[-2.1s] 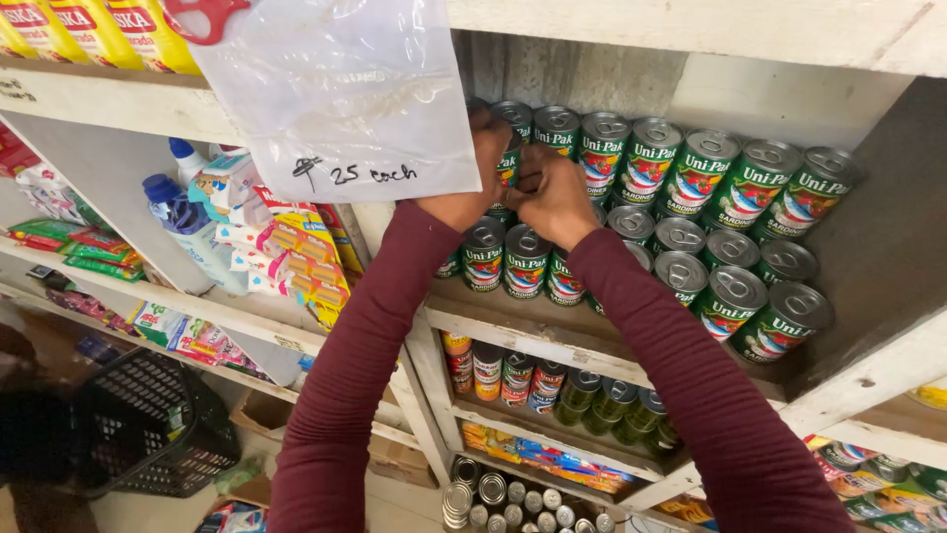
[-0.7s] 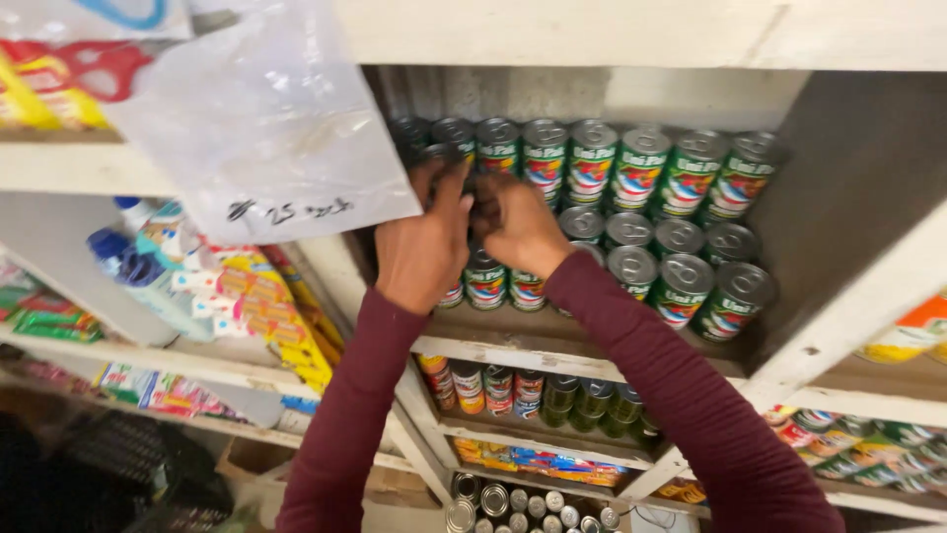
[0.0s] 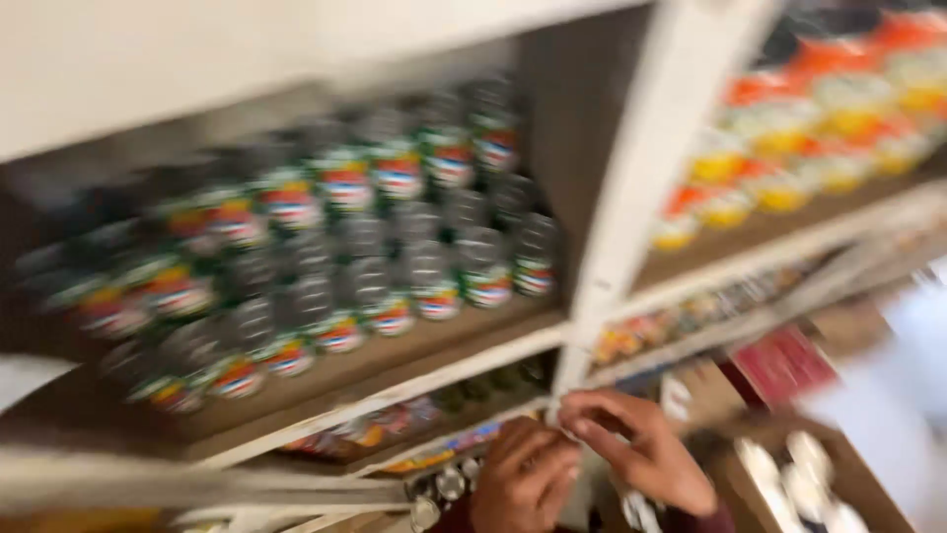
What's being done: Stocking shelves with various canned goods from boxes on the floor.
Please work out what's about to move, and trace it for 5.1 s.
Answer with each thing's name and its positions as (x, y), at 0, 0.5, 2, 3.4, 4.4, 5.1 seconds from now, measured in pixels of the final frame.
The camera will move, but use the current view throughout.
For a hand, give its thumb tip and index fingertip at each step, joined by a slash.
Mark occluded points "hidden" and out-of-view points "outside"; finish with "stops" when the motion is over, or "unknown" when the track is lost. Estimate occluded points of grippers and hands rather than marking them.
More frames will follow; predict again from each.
green Uni-Pak sardine can: hidden hidden hidden (685, 442) (669, 409) (605, 443)
left hand: (578, 474)/(578, 459) (651, 519)/(662, 498) (723, 470)/(726, 463) (674, 391)/(686, 412) (694, 453)/(677, 377) (594, 474)/(596, 403)
right hand: (582, 428)/(569, 411) (655, 500)/(654, 493) (714, 515)/(715, 511) (710, 422)/(673, 399) (689, 381)/(650, 385) (625, 439)/(631, 404)

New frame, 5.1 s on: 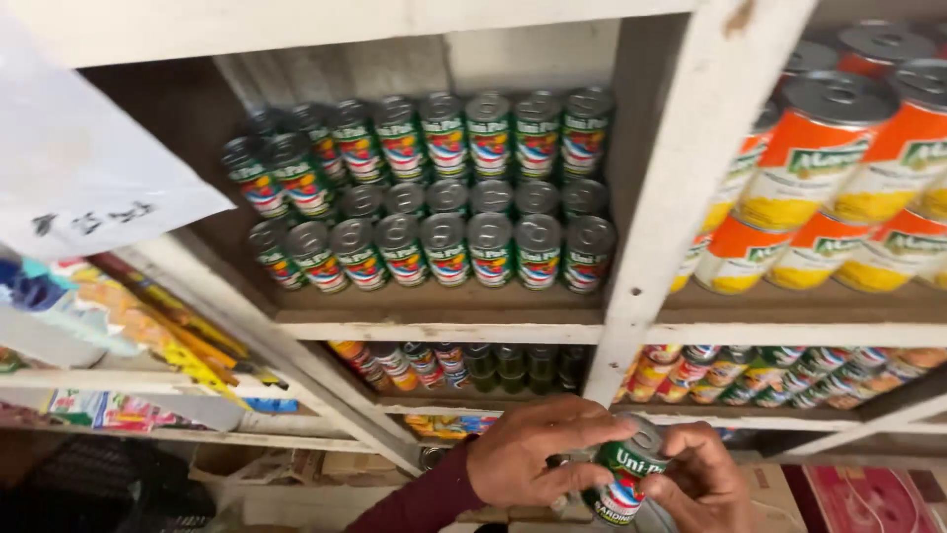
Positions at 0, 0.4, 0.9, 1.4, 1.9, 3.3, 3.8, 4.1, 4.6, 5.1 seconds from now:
green Uni-Pak sardine can: (624, 471) (501, 386) (350, 204) (321, 167) (322, 170) (328, 152) (329, 169) stops
left hand: (602, 492)/(627, 430) (458, 404)/(456, 380) (290, 205)/(287, 191) (264, 171)/(270, 146) (278, 166)/(277, 142) (292, 172)/(285, 149) (281, 183)/(269, 145) (347, 271)/(339, 226) (465, 442)/(472, 418) outside/(641, 521)
right hand: (650, 479)/(668, 449) (517, 408)/(523, 379) (347, 206)/(348, 193) (311, 156)/(318, 146) (315, 154)/(319, 143) (320, 187)/(343, 126) (326, 204)/(349, 126) (387, 257)/(393, 191) (484, 409)/(484, 366) (613, 507)/(625, 487)

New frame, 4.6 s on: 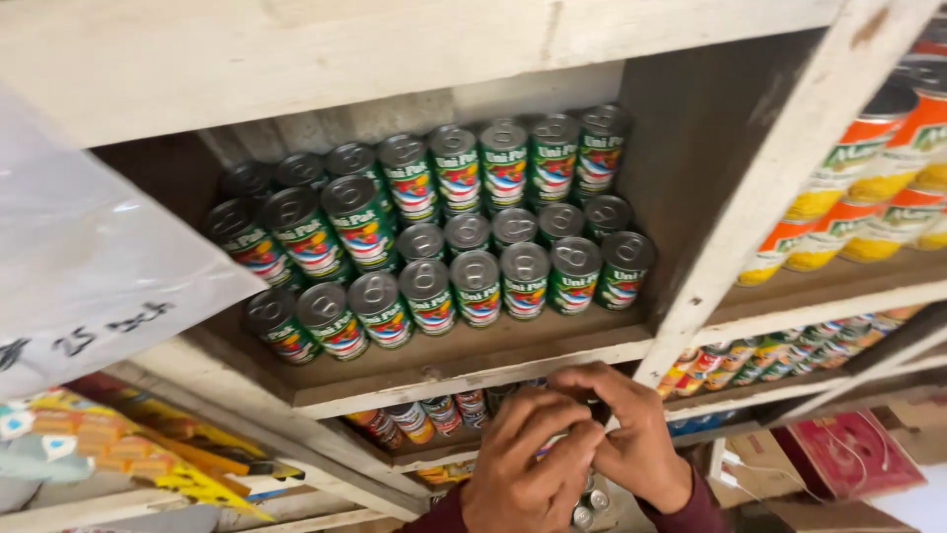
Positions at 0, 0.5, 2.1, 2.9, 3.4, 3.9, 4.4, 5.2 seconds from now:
green Uni-Pak sardine can: hidden hidden hidden outside (772, 512) (769, 478) (802, 458) (825, 477)
left hand: (585, 452)/(592, 426) (704, 520)/(721, 496) (800, 532)/(805, 530) outside (776, 516)/(779, 483) (792, 485)/(771, 453) (827, 481)/(814, 463) (853, 496)/(817, 472)
right hand: (571, 419)/(564, 378) (677, 492)/(682, 471) unknown

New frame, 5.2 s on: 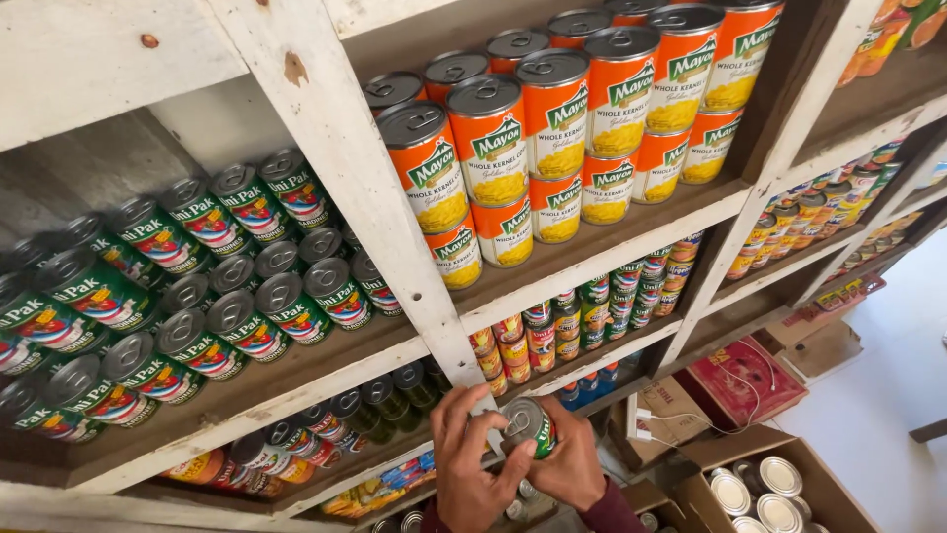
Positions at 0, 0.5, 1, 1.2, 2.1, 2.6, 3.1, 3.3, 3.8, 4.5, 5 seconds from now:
green Uni-Pak sardine can: (528, 429) (521, 454) (501, 463) (493, 450) (429, 489) (320, 532) (243, 509) (191, 487) (106, 342) (118, 321) (120, 308)
left hand: (529, 441)/(504, 428) (514, 454)/(508, 445) (501, 440)/(492, 431) (525, 474)/(487, 412) (426, 509)/(421, 461) (279, 516)/(282, 481) (194, 532)/(171, 524) (160, 510)/(130, 506) (119, 383)/(59, 297) (68, 386)/(52, 321) outside
right hand: (515, 447)/(520, 408) (508, 485)/(504, 430) (508, 438)/(485, 420) (515, 420)/(488, 423) (460, 444)/(442, 423) (367, 449)/(347, 441) (293, 473)/(301, 448) (254, 467)/(250, 451) (178, 323)/(174, 316) (189, 268)/(180, 264) (154, 259)/(154, 252)

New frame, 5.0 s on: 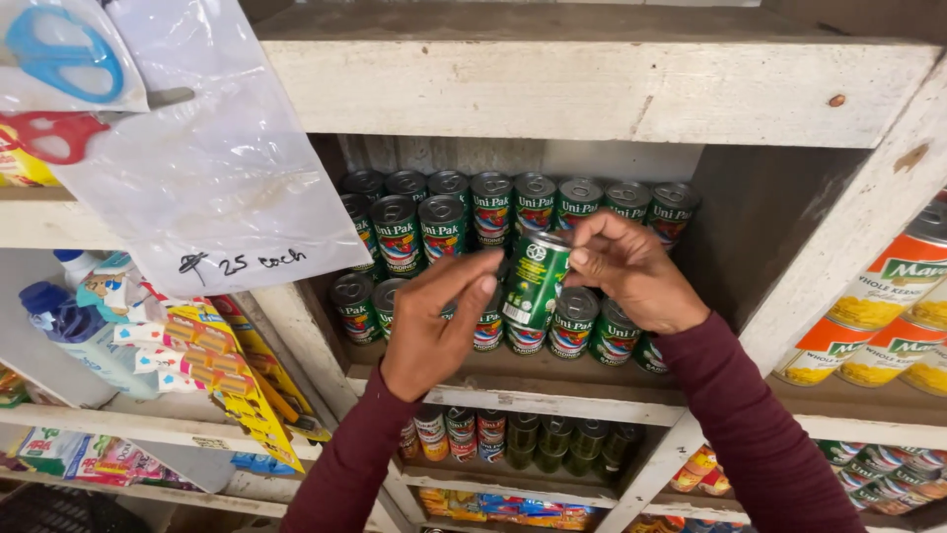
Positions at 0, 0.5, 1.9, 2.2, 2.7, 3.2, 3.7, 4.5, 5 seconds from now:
green Uni-Pak sardine can: (534, 281) (514, 260) (498, 240) stops
left hand: (491, 282)/(498, 254) (507, 258)/(497, 241) (474, 224)/(483, 223) (472, 226)/(482, 226) (484, 232)/(495, 225) (479, 243)/(487, 225) (484, 235)/(485, 225) (472, 225)/(486, 208) (632, 475)/(635, 446)
right hand: (578, 252)/(580, 247) (532, 252)/(533, 239) (504, 230)/(513, 223) (505, 231)/(513, 223) (502, 250)/(527, 208) (495, 255)/(521, 207) (496, 257)/(523, 207) (535, 258)/(535, 213) (623, 417)/(624, 380)

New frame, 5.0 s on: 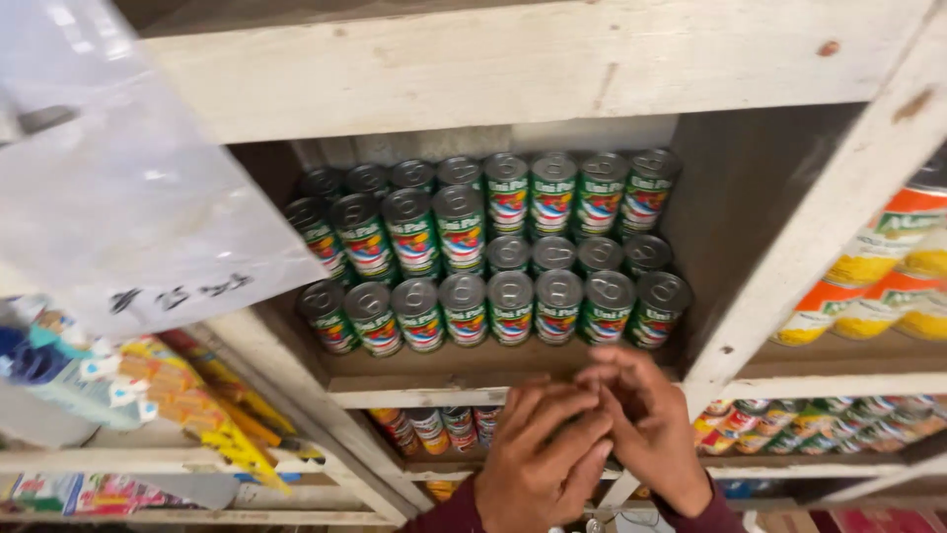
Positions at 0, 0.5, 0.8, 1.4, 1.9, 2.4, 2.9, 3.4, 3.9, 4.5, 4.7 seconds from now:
green Uni-Pak sardine can: hidden hidden hidden hidden hidden hidden outside outside outside (874, 524) (884, 519)
left hand: (607, 449)/(606, 420) outside outside outside outside outside outside outside outside/(944, 531) outside/(899, 501) outside/(873, 470)
right hand: (602, 392)/(598, 355) outside outside outside outside outside outside outside outside (892, 508)/(846, 507) (884, 511)/(838, 505)

